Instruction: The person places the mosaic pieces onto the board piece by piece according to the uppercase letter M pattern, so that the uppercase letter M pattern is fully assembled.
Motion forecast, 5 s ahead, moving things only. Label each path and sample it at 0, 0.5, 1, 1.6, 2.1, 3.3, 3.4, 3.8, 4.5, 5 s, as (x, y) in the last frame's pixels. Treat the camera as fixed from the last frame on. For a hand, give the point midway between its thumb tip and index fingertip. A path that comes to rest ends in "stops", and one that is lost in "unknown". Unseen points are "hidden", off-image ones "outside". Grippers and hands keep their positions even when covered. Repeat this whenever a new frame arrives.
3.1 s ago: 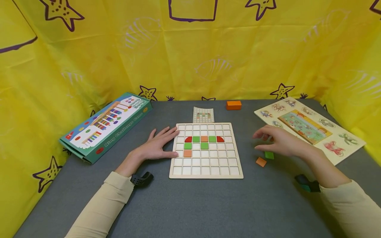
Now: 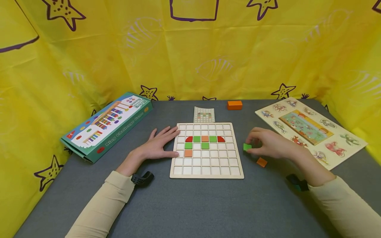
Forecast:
green square mosaic tile: (247, 147) (236, 145) (226, 144) (222, 145) stops
right hand: (245, 150) (235, 148) (224, 147) (221, 147) (221, 147) (238, 148) (239, 148) (245, 153) (256, 158) (258, 163)

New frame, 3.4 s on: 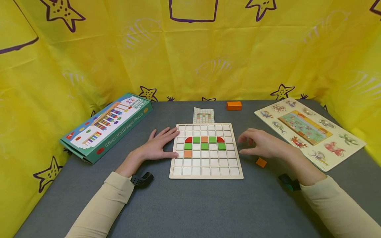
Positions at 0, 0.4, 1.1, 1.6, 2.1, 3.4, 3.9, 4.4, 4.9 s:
orange square mosaic tile: (261, 163) (261, 163) (261, 163) (261, 162) (260, 160) (249, 155) (237, 153) (227, 152) (224, 154)
right hand: (238, 149) (244, 153) (255, 159) (258, 163) (259, 164) (247, 158) (234, 155) (225, 154) (222, 155)

